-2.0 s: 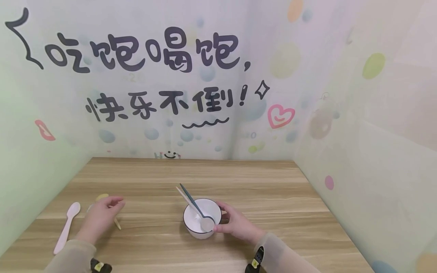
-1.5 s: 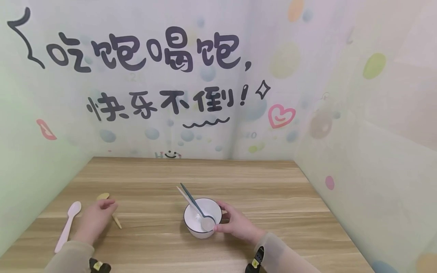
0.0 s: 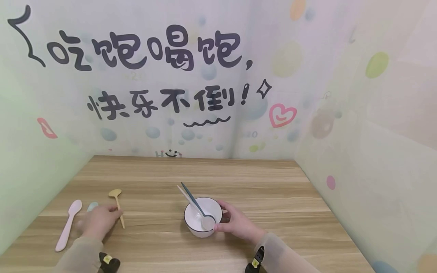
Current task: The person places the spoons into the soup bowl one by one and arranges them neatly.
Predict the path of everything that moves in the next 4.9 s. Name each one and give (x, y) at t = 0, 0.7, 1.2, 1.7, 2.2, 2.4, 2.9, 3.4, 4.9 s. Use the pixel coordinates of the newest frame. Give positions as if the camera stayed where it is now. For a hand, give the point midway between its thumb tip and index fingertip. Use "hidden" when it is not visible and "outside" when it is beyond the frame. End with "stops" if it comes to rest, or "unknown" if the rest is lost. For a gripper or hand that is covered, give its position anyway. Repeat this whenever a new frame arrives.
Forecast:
yellow long-handled spoon: (119, 207) (131, 205) (143, 203) (145, 204) (145, 201) (143, 202) (142, 201) (144, 202) (141, 195)
left hand: (121, 208) (133, 207) (136, 210) (136, 211) (135, 209) (134, 209) (135, 208) (135, 209) (132, 202)

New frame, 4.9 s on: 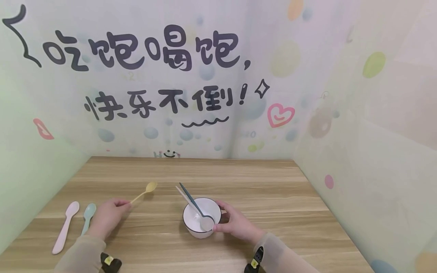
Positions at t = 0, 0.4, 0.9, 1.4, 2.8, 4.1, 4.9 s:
yellow long-handled spoon: (139, 196) (139, 194) (141, 192) (146, 189) (172, 196) (185, 207) (188, 211)
left hand: (130, 203) (130, 201) (131, 199) (135, 197) (160, 201) (174, 207) (177, 210)

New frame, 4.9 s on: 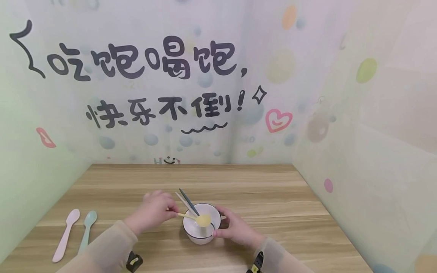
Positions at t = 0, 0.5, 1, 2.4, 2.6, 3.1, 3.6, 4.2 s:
left hand: (177, 215) (179, 216) (182, 216) (186, 214) (186, 214) (186, 210) (187, 208) (180, 205)

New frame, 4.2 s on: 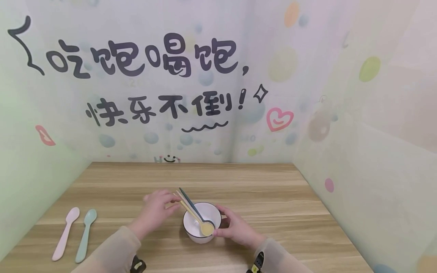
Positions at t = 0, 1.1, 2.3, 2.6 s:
left hand: (181, 204) (145, 200) (99, 213) unknown

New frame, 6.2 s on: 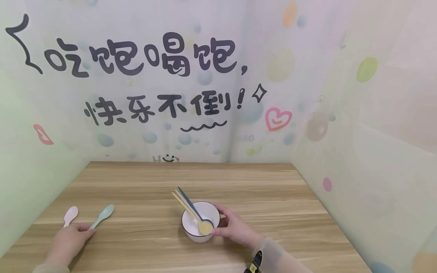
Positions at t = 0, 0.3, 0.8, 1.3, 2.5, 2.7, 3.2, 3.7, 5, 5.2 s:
light blue plastic spoon: hidden (98, 221) (110, 213) (123, 207) (149, 205) (154, 205) (161, 207) (166, 210) (175, 215) (177, 215)

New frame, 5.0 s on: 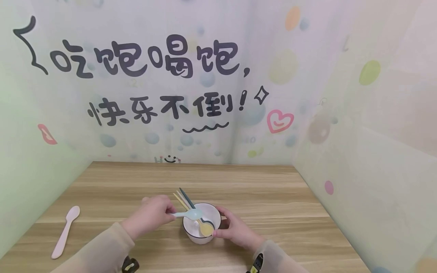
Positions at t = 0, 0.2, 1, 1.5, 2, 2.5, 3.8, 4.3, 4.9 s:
light blue plastic spoon: (178, 215) (179, 215) (183, 215) (186, 216) (188, 218) (190, 219) (193, 218) stops
left hand: (175, 217) (176, 217) (180, 217) (182, 217) (184, 218) (186, 219) (188, 215) (181, 210) (160, 206)

